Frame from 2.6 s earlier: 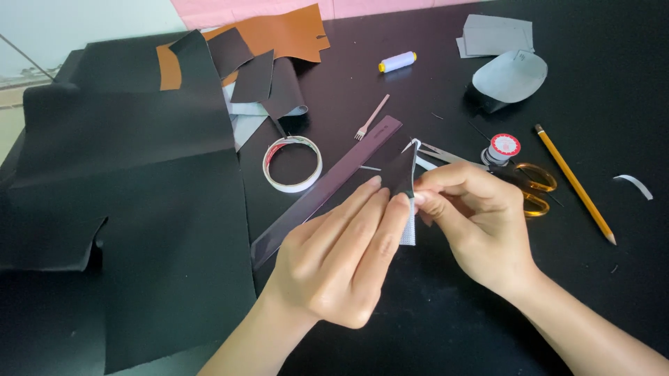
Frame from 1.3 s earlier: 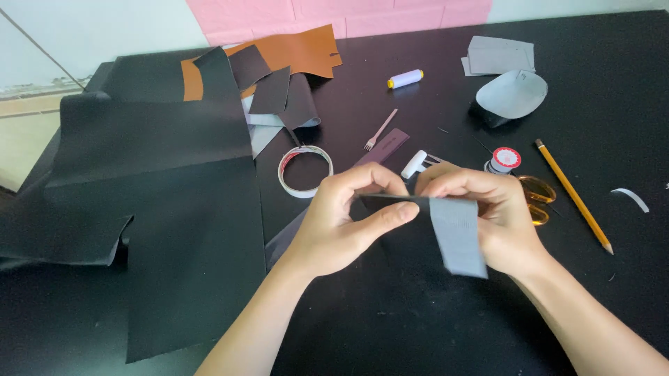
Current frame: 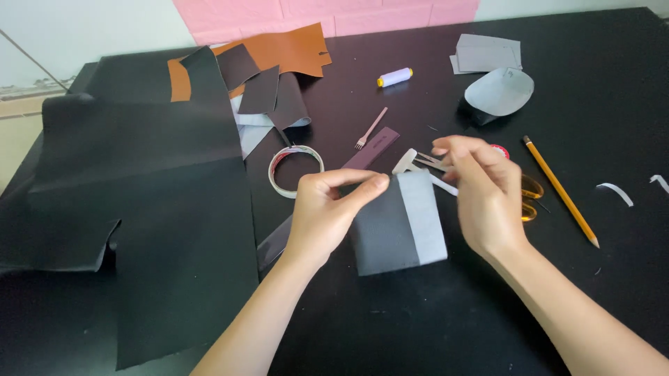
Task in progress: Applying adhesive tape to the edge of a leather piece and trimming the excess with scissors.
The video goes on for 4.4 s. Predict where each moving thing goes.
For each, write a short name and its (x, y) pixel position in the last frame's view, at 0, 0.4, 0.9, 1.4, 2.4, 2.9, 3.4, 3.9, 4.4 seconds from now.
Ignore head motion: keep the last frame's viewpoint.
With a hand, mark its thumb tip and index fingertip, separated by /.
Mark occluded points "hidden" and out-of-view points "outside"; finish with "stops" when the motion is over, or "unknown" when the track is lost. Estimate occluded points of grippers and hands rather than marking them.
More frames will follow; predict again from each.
black leather pouch with grey flap: (398, 223) (404, 228) (396, 239) (397, 233) (371, 189) (397, 221) (391, 229) (393, 231) (396, 232)
sewing needle with thread: hidden hidden hidden hidden (416, 181) (413, 166) (408, 183) (401, 189) (403, 195)
left hand: (389, 181)/(388, 173) (398, 185)/(397, 179) (396, 198)/(395, 187) (376, 198)/(386, 190) (354, 166)/(351, 154) (394, 186)/(392, 181) (400, 188)/(393, 188) (386, 193)/(390, 189) (394, 197)/(382, 195)
right hand: (454, 149)/(436, 144) (406, 178)/(401, 174) (404, 189)/(401, 194) (433, 196)/(419, 204) (412, 188)/(394, 186) (419, 179)/(406, 176) (416, 193)/(406, 189) (412, 203)/(406, 200) (414, 205)/(407, 200)

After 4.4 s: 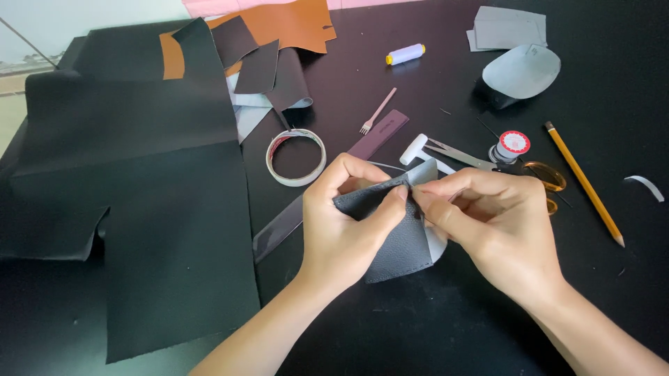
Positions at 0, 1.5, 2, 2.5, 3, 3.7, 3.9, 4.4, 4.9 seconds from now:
black leather pouch with grey flap: (402, 230) (420, 168) (410, 165) (422, 166) (416, 207) (420, 238) (418, 238) (409, 224) (394, 214)
left hand: (402, 191)/(388, 189) (404, 195)/(407, 191) (397, 181)/(399, 182) (406, 186)/(413, 187) (412, 213)/(411, 133) (420, 201)/(417, 197) (414, 207)/(414, 203) (412, 186)/(405, 178) (407, 175)/(389, 199)
right hand: (424, 200)/(416, 194) (428, 183)/(417, 192) (413, 186)/(397, 174) (419, 178)/(408, 181) (426, 190)/(410, 194) (419, 178)/(415, 191) (417, 185)/(413, 195) (417, 172)/(403, 181) (407, 177)/(409, 162)

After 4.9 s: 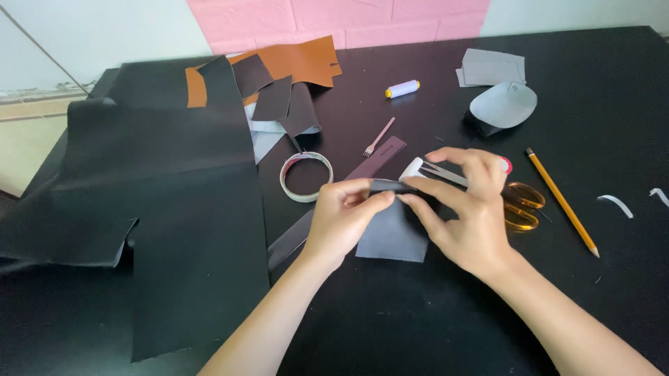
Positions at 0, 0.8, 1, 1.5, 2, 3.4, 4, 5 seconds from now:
black leather pouch with grey flap: (394, 225) (405, 241) (391, 232) (377, 212) (372, 198) (395, 215) (396, 215) (404, 211)
sewing needle with thread: hidden hidden (453, 179) (456, 153) (429, 165) (404, 187) (401, 191) hidden
left hand: (405, 191)/(390, 211) (395, 202)/(389, 225) (387, 199)/(389, 208) (369, 177)/(375, 183) (364, 169)/(360, 167) (394, 191)/(395, 186) (390, 196)/(397, 188) (386, 182)/(381, 142)
right hand: (405, 192)/(406, 180) (447, 186)/(443, 194) (460, 168)/(457, 187) (457, 161)/(463, 183) (449, 178)/(423, 172) (419, 198)/(406, 199) (419, 198)/(404, 197) (428, 190)/(411, 184)

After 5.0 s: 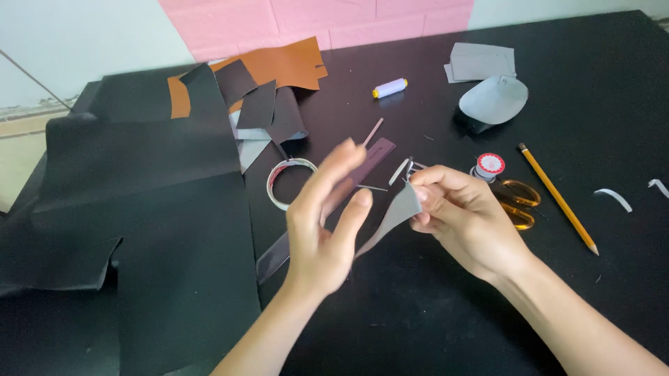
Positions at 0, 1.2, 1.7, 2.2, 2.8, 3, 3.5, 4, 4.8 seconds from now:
black leather pouch with grey flap: (395, 217) (385, 258) (377, 201) (395, 193) (387, 216) (391, 220) (392, 221) (386, 207) (391, 196)
left hand: (370, 191)/(363, 150) (393, 222)/(379, 201) (386, 194)/(333, 162) (420, 229)/(385, 171) (378, 198)/(377, 194) (385, 205)/(379, 197) (384, 204)/(379, 201) (378, 203)/(376, 198) (396, 214)/(386, 206)
right hand: (419, 194)/(400, 188) (420, 212)/(392, 207) (416, 207)/(390, 190) (413, 197)/(389, 176) (411, 208)/(399, 212) (410, 212)/(399, 214) (406, 211)/(399, 215) (410, 210)/(398, 216) (406, 207)/(400, 226)

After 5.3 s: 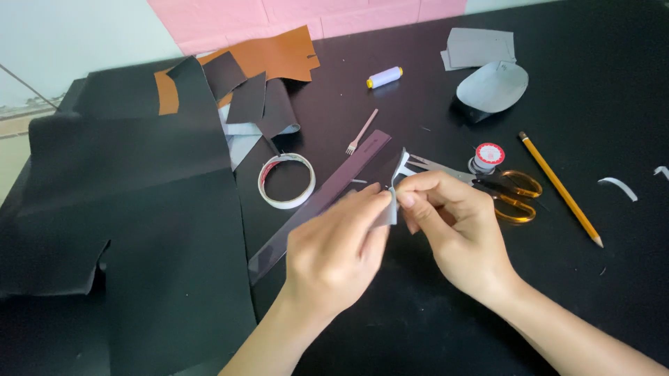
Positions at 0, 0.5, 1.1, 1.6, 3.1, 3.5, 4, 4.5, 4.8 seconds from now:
black leather pouch with grey flap: (390, 192) (395, 245) (387, 260) (381, 268) (390, 249) (385, 235) (386, 240) (380, 246) (376, 242)
left hand: (386, 208)/(383, 198) (388, 213)/(371, 161) (382, 212)/(383, 199) (378, 212)/(378, 203) (388, 207)/(381, 181) (366, 201)/(362, 177) (375, 199)/(355, 164) (360, 213)/(346, 190) (365, 208)/(350, 185)
right hand: (405, 195)/(395, 201) (410, 207)/(404, 211) (405, 212)/(390, 180) (401, 215)/(390, 214) (394, 194)/(393, 198) (415, 176)/(413, 175) (393, 192)/(389, 193) (409, 191)/(404, 193) (442, 157)/(432, 168)

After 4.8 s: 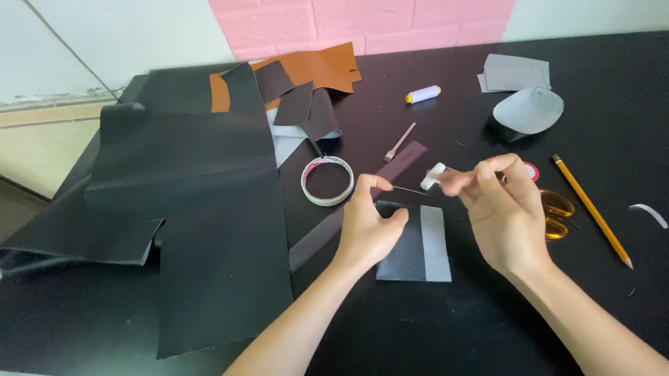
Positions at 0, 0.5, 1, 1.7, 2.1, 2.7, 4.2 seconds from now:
black leather pouch with grey flap: (412, 243) (402, 230) (392, 227) (400, 241) (415, 245) (412, 246) (412, 260)
sewing needle with thread: hidden hidden hidden (453, 217) hidden hidden (460, 229)
scissors with amber handles: (547, 212) (547, 212) (547, 212) (547, 212) (547, 212) (547, 212) (512, 200)
left hand: (403, 210)/(391, 188) (395, 200)/(381, 179) (395, 197)/(378, 168) (418, 206)/(418, 188) (428, 209)/(426, 190) (410, 202)/(414, 186) (375, 231)/(375, 225)
right hand: (485, 167)/(475, 176) (495, 171)/(490, 173) (517, 156)/(527, 171) (439, 219)/(430, 209) (444, 208)/(434, 206) (446, 200)/(435, 199) (528, 213)/(518, 196)

